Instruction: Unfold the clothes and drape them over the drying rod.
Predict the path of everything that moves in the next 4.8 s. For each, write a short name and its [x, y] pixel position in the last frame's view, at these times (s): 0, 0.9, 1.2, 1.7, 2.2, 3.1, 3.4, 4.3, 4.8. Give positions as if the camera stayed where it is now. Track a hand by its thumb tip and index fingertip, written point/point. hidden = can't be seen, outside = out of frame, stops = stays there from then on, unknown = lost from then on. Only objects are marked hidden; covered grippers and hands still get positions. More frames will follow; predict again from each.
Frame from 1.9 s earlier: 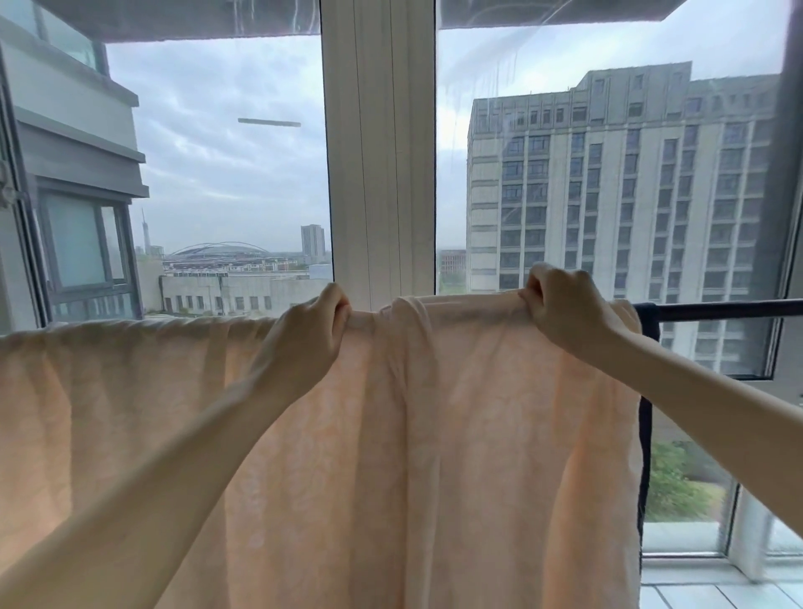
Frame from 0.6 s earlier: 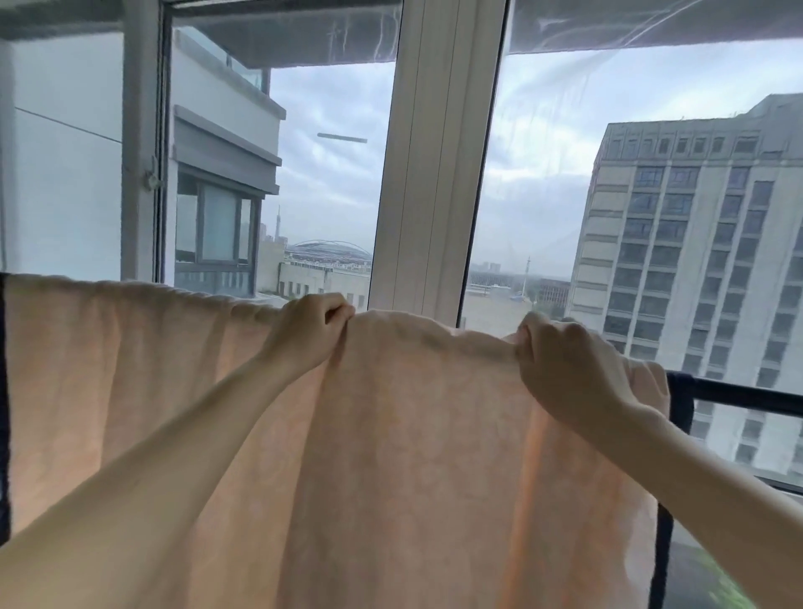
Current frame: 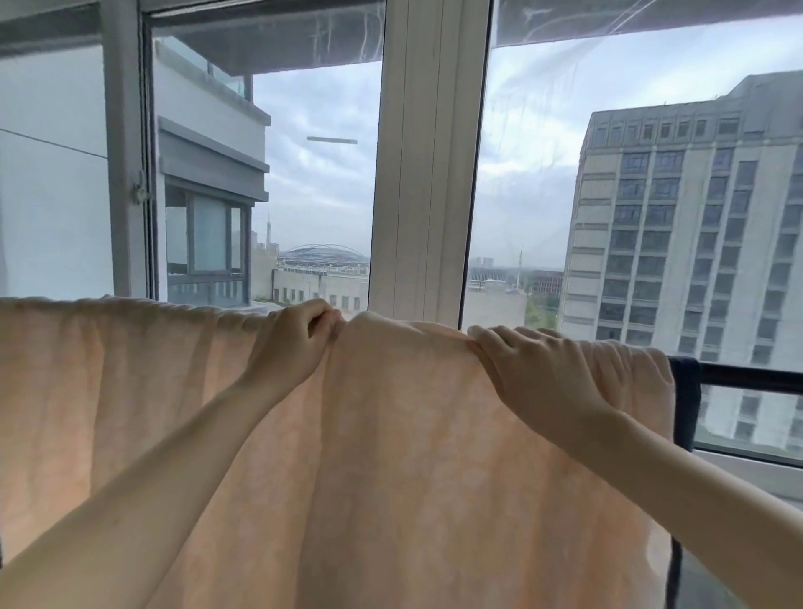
peach leaf-patterned sheet with navy trim: [339, 458] [346, 459] [348, 459] [336, 461] [355, 480] [392, 471] [350, 461] [344, 470] [340, 471]
left hand: [334, 310]/[336, 331] [350, 335]/[349, 318] [353, 333]/[353, 320] [344, 331]/[348, 322] [446, 354]/[445, 332] [510, 326]/[517, 330] [363, 335]/[371, 325] [336, 331]/[345, 314] [342, 338]/[341, 331]
right hand: [475, 344]/[479, 345] [483, 343]/[460, 325] [471, 353]/[459, 330] [446, 342]/[437, 347] [511, 365]/[490, 344] [561, 352]/[557, 331] [439, 352]/[440, 342] [508, 340]/[508, 325] [477, 348]/[478, 341]

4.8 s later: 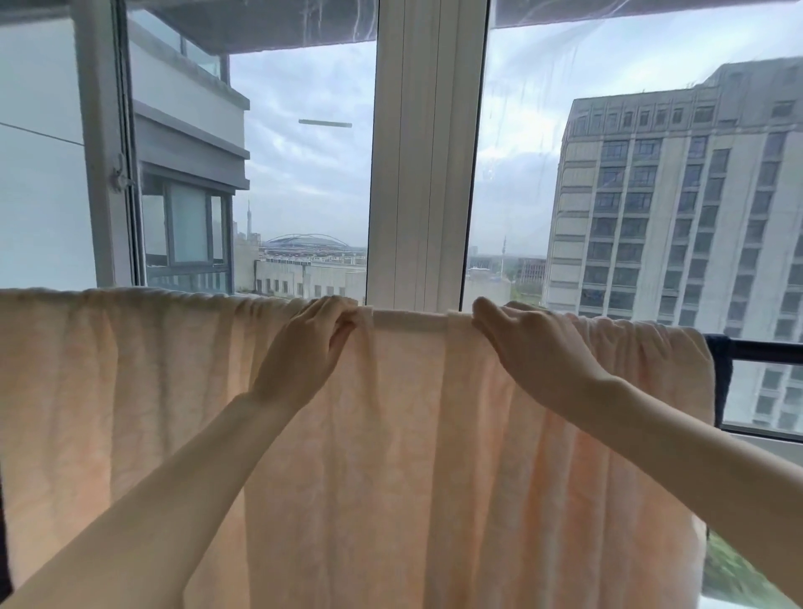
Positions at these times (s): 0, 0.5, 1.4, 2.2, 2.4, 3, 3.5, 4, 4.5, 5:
peach leaf-patterned sheet with navy trim: [358, 458] [363, 441] [445, 430] [579, 477] [547, 475] [584, 483] [618, 479] [661, 485] [708, 480] [730, 480]
left hand: [353, 326]/[352, 318] [354, 326]/[361, 311] [547, 349]/[559, 329] [636, 328]/[648, 323] [568, 341]/[578, 328] [626, 336]/[622, 318] [630, 320]/[615, 336] [773, 337]/[747, 347] [725, 319]/[709, 335] outside
right hand: [490, 333]/[493, 325] [500, 320]/[503, 311] [649, 346]/[643, 337] [649, 351]/[643, 336] [654, 349]/[655, 339] [725, 333]/[713, 332] [784, 362]/[786, 352] outside outside outside

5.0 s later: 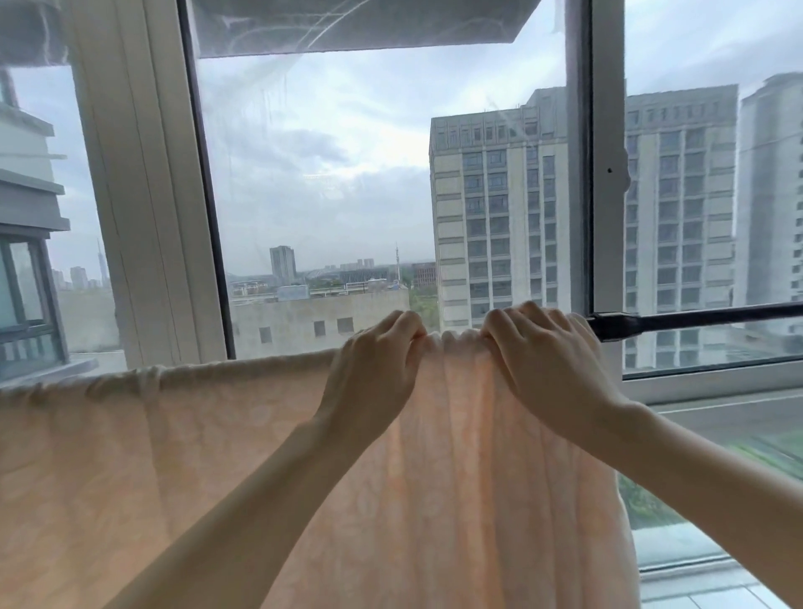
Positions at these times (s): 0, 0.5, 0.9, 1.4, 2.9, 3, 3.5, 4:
peach leaf-patterned sheet with navy trim: [339, 490] [360, 480] [425, 490] [430, 523] [389, 510] [386, 509] [374, 495] [477, 459]
left hand: [427, 332]/[419, 342] [383, 331]/[382, 347] [503, 327]/[476, 342] [468, 317]/[471, 332] [579, 334]/[525, 332] [549, 324]/[528, 330] [575, 315]/[560, 355] [670, 347]/[669, 376]
right hand: [499, 351]/[495, 340] [556, 350]/[542, 334] [594, 324]/[572, 329] [560, 338]/[550, 324] [543, 274]/[537, 277] [539, 267]/[534, 271] [543, 301]/[537, 307] [641, 290]/[635, 291]

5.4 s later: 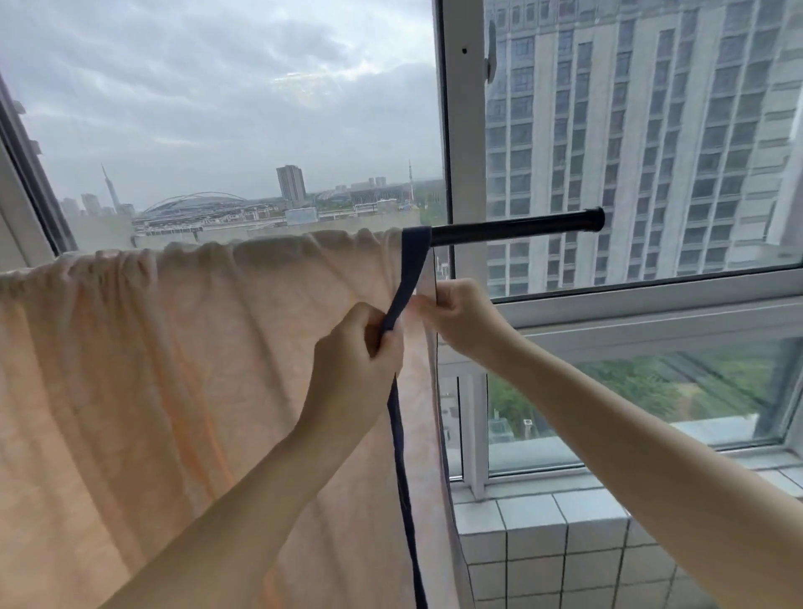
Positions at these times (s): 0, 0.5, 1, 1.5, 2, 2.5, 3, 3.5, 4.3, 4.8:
peach leaf-patterned sheet with navy trim: [220, 414] [280, 389] [310, 394] [333, 417] [331, 456] [340, 460] [320, 470] [313, 484] [347, 493] [376, 489]
left hand: [399, 322]/[399, 339] [480, 293]/[474, 296] [494, 358]/[487, 365] [497, 460]/[489, 476] [504, 547]/[499, 563] [523, 602]/outside outside outside [520, 549]/[506, 567] [549, 560]/[537, 579]
right hand: [408, 298]/[417, 322] [509, 260]/[494, 281] [518, 334]/[517, 349] [534, 454]/[540, 474] [513, 495]/[545, 523] [510, 516]/[528, 540] [500, 593]/[500, 569] outside outside outside

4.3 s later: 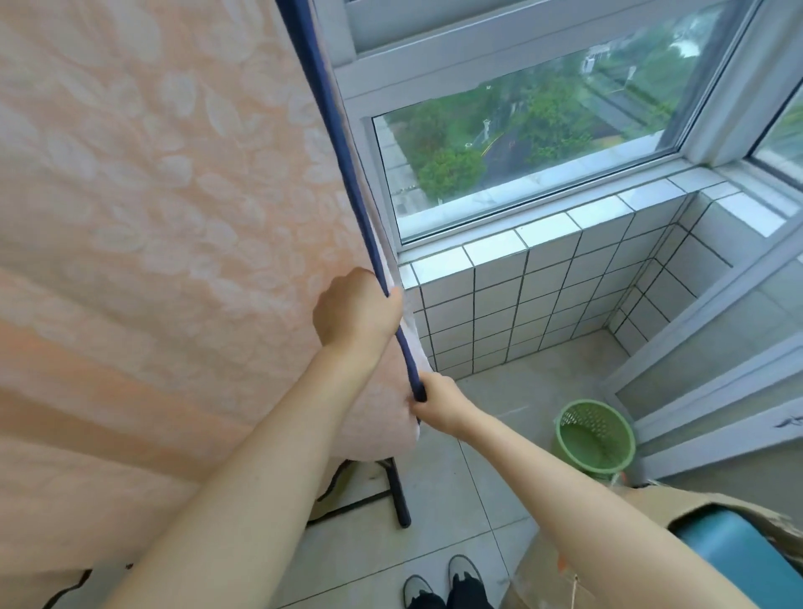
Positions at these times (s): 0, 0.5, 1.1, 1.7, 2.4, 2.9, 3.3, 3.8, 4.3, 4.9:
peach leaf-patterned sheet with navy trim: [182, 276] [233, 268] [208, 216] [174, 192] [99, 155] outside outside outside outside outside
left hand: [391, 286]/[380, 304] [430, 291]/[420, 309] [395, 229]/[396, 271] [432, 223]/[417, 267] [419, 207]/[411, 231] outside outside outside unknown
right hand: [420, 402]/[420, 404] [446, 381]/[453, 377] [436, 279]/[417, 261] [391, 153]/[428, 186] [404, 108]/[388, 63] outside outside unknown

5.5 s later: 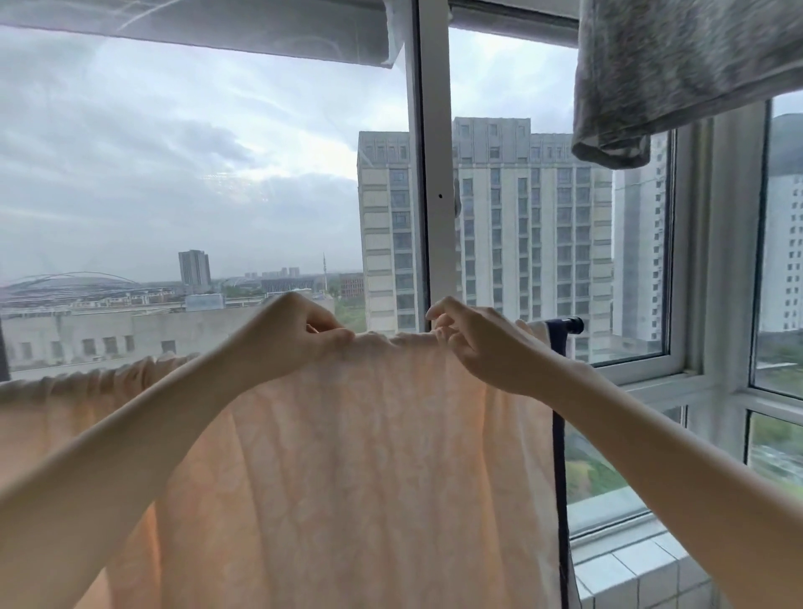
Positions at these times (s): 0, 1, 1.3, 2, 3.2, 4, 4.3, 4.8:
peach leaf-patterned sheet with navy trim: [320, 471] [303, 507] [250, 536] [4, 595] [30, 570] outside outside outside
left hand: [353, 332]/[350, 342] [410, 323]/[410, 328] [255, 345]/[256, 349] outside outside outside outside outside
right hand: [446, 331]/[430, 318] [430, 334]/[436, 334] [366, 340]/[368, 332] [133, 369]/[159, 372] [344, 339]/[326, 347] outside outside outside

